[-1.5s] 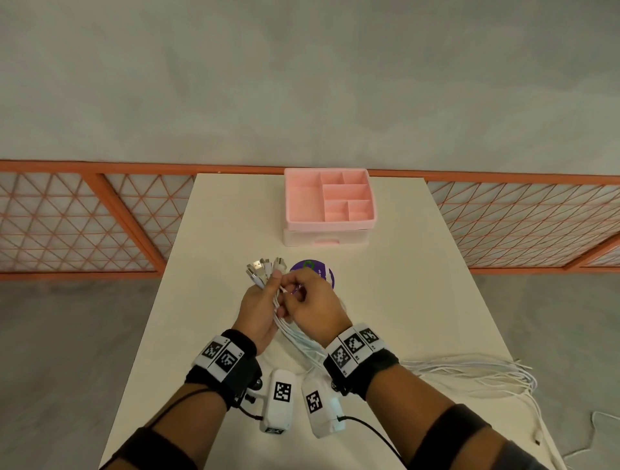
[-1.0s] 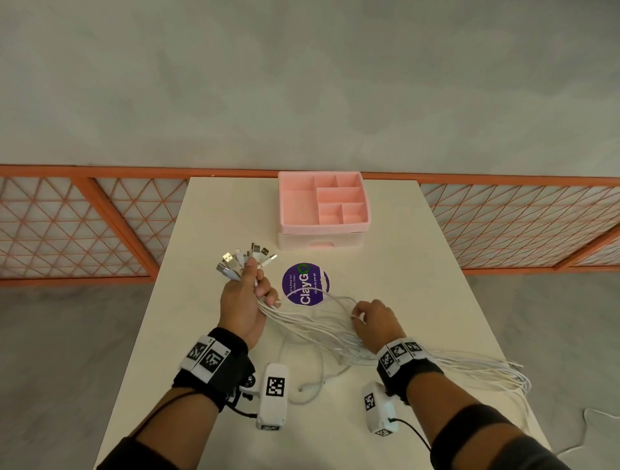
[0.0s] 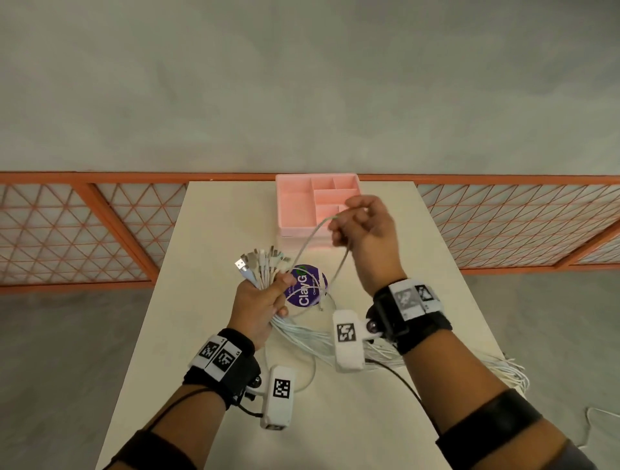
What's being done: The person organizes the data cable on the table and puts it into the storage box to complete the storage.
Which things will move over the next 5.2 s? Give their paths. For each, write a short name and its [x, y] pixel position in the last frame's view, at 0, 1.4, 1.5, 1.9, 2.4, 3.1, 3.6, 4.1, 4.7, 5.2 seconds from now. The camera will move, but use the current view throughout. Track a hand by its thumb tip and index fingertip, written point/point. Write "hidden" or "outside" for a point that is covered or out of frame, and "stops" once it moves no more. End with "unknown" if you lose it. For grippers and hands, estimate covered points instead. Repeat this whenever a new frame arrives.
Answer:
bundle of white data cables: [308, 339] [317, 347] [316, 348] [332, 354] [340, 341] [309, 295] [345, 326] [326, 368] [308, 363] [306, 357]
single white data cable: [325, 225] [322, 288] [320, 286] [394, 222] [415, 299] hidden hidden hidden hidden hidden
single white data cable: [313, 370] [313, 370] [313, 370] [313, 370] [313, 370] [313, 370] [313, 370] [313, 370] [283, 320] [315, 296]
left hand: [288, 277]/[285, 282] [301, 284]/[297, 291] [298, 284]/[295, 293] [280, 283]/[282, 287] [275, 256]/[277, 275] [200, 208]/[213, 224] [256, 262]/[257, 275] [266, 286]/[266, 301] [264, 282]/[263, 298] [275, 262]/[281, 284]
right hand: [344, 226]/[348, 208] [303, 291]/[307, 292] [312, 280]/[313, 293] [433, 222]/[420, 225] [447, 252]/[458, 257] [383, 339]/[390, 343] [524, 313]/[526, 319] [388, 319]/[383, 314] [346, 302]/[350, 302] [325, 223]/[328, 232]

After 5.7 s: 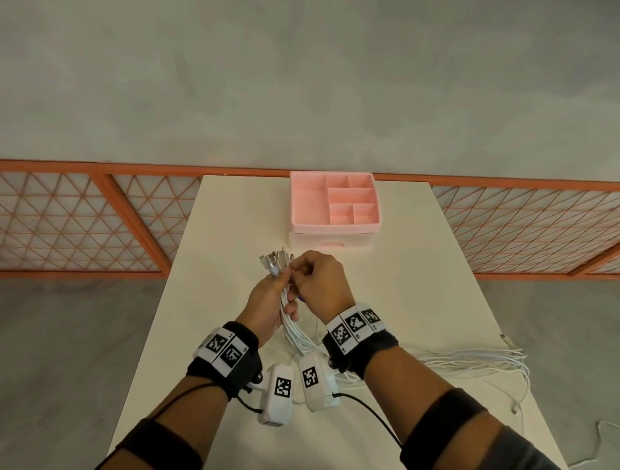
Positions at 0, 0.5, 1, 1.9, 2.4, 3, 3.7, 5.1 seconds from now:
bundle of white data cables: [298, 337] [299, 316] [322, 341] [319, 347] [324, 350] [329, 353] [347, 344] [354, 368]
single white data cable: [316, 328] [310, 294] [359, 271] [361, 265] [392, 229] [392, 242] hidden hidden
left hand: [287, 268]/[296, 282] [257, 256]/[267, 266] [283, 262]/[277, 273] [298, 275]/[296, 281] [287, 277]/[286, 281] [293, 281]/[293, 284] [290, 259]/[294, 268] [304, 283]/[303, 291]
right hand: [297, 271]/[291, 269] [311, 304]/[311, 304] [377, 292]/[365, 290] [357, 264]/[340, 255] [399, 234]/[387, 229] [380, 237]/[377, 244] [485, 286]/[483, 294] [530, 350]/[531, 343]

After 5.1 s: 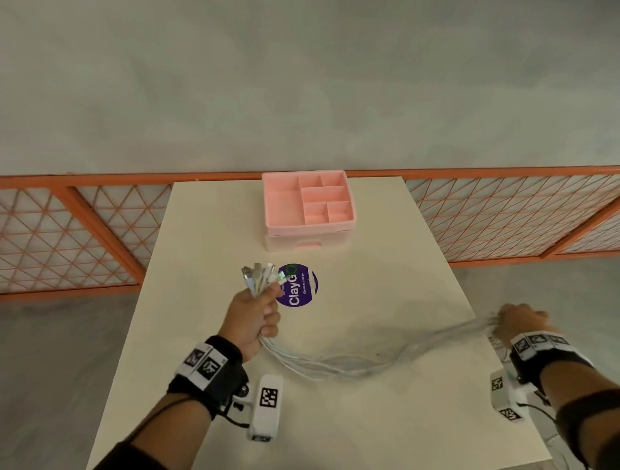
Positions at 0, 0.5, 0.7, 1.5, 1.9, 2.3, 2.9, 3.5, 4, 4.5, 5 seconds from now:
bundle of white data cables: [334, 366] [281, 327] [267, 321] [301, 309] [305, 279] [311, 277] [309, 280] [273, 317] [277, 297] [309, 310] [315, 296]
left hand: [277, 286]/[277, 294] [269, 272]/[271, 284] [256, 277]/[262, 287] [312, 316]/[296, 347] [320, 285]/[293, 317] [334, 298]/[313, 323] [302, 186]/[297, 237] [279, 242]/[277, 269] [302, 268]/[292, 286] [334, 282]/[333, 310] [339, 282]/[328, 294]
right hand: [501, 333]/[502, 325] [268, 349]/[277, 332] [264, 338]/[284, 348] [301, 327]/[312, 317] [321, 294]/[326, 291] [326, 257]/[345, 262] [295, 284]/[297, 295] [287, 354]/[299, 344] [301, 361]/[306, 349] [325, 305]/[331, 282] [310, 267]/[299, 255]

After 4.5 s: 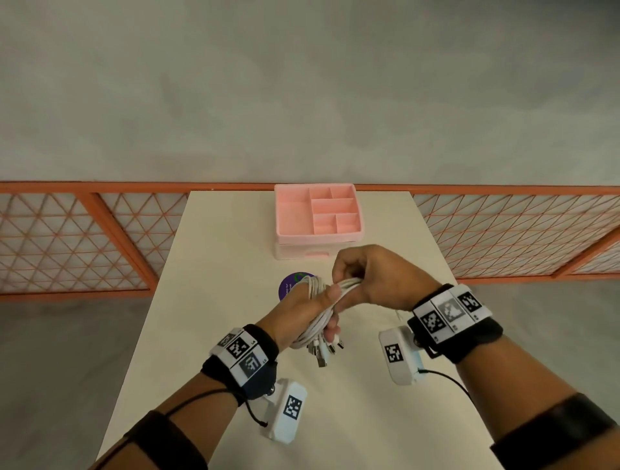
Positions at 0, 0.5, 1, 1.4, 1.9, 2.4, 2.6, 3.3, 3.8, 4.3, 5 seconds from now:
bundle of white data cables: [318, 312] [324, 298] [317, 298] [314, 293] [307, 280] [318, 251] [312, 245] [287, 265] [282, 258] [298, 272] [326, 291]
left hand: [342, 286]/[340, 314] [347, 286]/[336, 295] [334, 288]/[339, 291] [329, 277]/[326, 286] [306, 273]/[293, 284] [313, 234]/[300, 251] [303, 227]/[292, 243] [294, 237]/[292, 248] [313, 259]/[291, 242] [330, 299]/[304, 277] [332, 293]/[333, 289]
right hand: [333, 308]/[339, 287] [320, 271]/[309, 260] [312, 268]/[318, 279] [307, 265]/[316, 273] [337, 276]/[347, 284] [320, 292]/[316, 303] [308, 281]/[317, 299] [277, 340]/[297, 347] [304, 329]/[305, 319] [326, 303]/[323, 291] [347, 261]/[346, 254]

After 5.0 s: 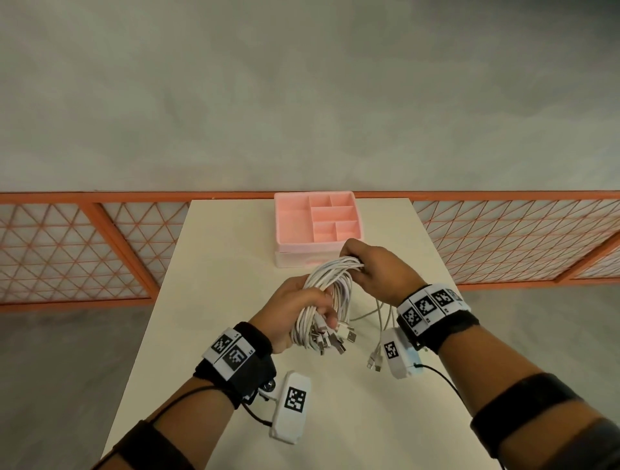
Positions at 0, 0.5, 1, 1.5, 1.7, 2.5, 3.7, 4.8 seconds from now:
bundle of white data cables: [325, 300] [326, 302] [327, 293] [326, 284] [323, 281] [297, 270] stops
left hand: [331, 303]/[332, 298] [327, 297]/[328, 287] [325, 282]/[325, 277] [324, 269]/[323, 265] [322, 269]/[319, 263] [302, 259]/[302, 259] [331, 324]/[304, 261] [315, 314]/[303, 273]
right hand: [346, 269]/[345, 263] [335, 273]/[338, 263] [334, 256]/[325, 270] [329, 262]/[319, 264] [327, 257]/[313, 275] [298, 325]/[296, 330] [319, 305]/[296, 306] [321, 290]/[304, 307]

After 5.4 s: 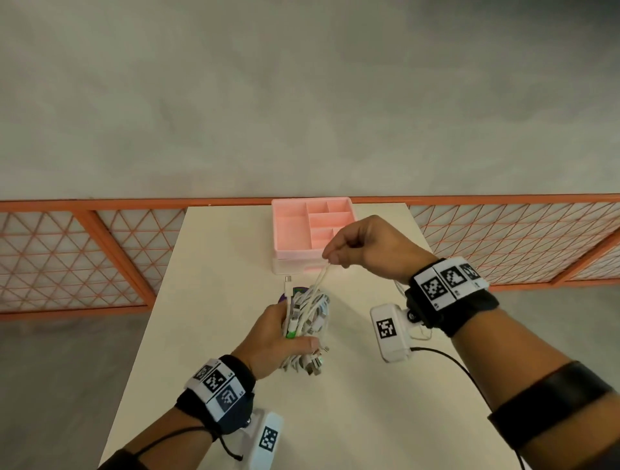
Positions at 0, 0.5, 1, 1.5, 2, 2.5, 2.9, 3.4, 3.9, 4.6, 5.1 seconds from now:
bundle of white data cables: [306, 325] [301, 280] [272, 268] [287, 291] [316, 328] [323, 326] [315, 317] [294, 277] [268, 273] [312, 327] [307, 296]
left hand: [320, 346]/[318, 318] [296, 280]/[309, 271] [286, 259]/[277, 252] [305, 287]/[294, 273] [306, 283]/[326, 293] [331, 319]/[338, 316] [313, 298]/[330, 307] [277, 249]/[301, 261] [275, 256]/[273, 255] [306, 290]/[329, 300] [295, 267]/[318, 282]
right hand: [332, 260]/[328, 257] [330, 277]/[322, 294] [291, 343]/[294, 359] [305, 336]/[322, 348] [316, 285]/[315, 289] [313, 268]/[334, 273] [334, 242]/[349, 282] [325, 278]/[317, 293] [292, 337]/[285, 343] [317, 273]/[320, 272] [334, 265]/[324, 270]

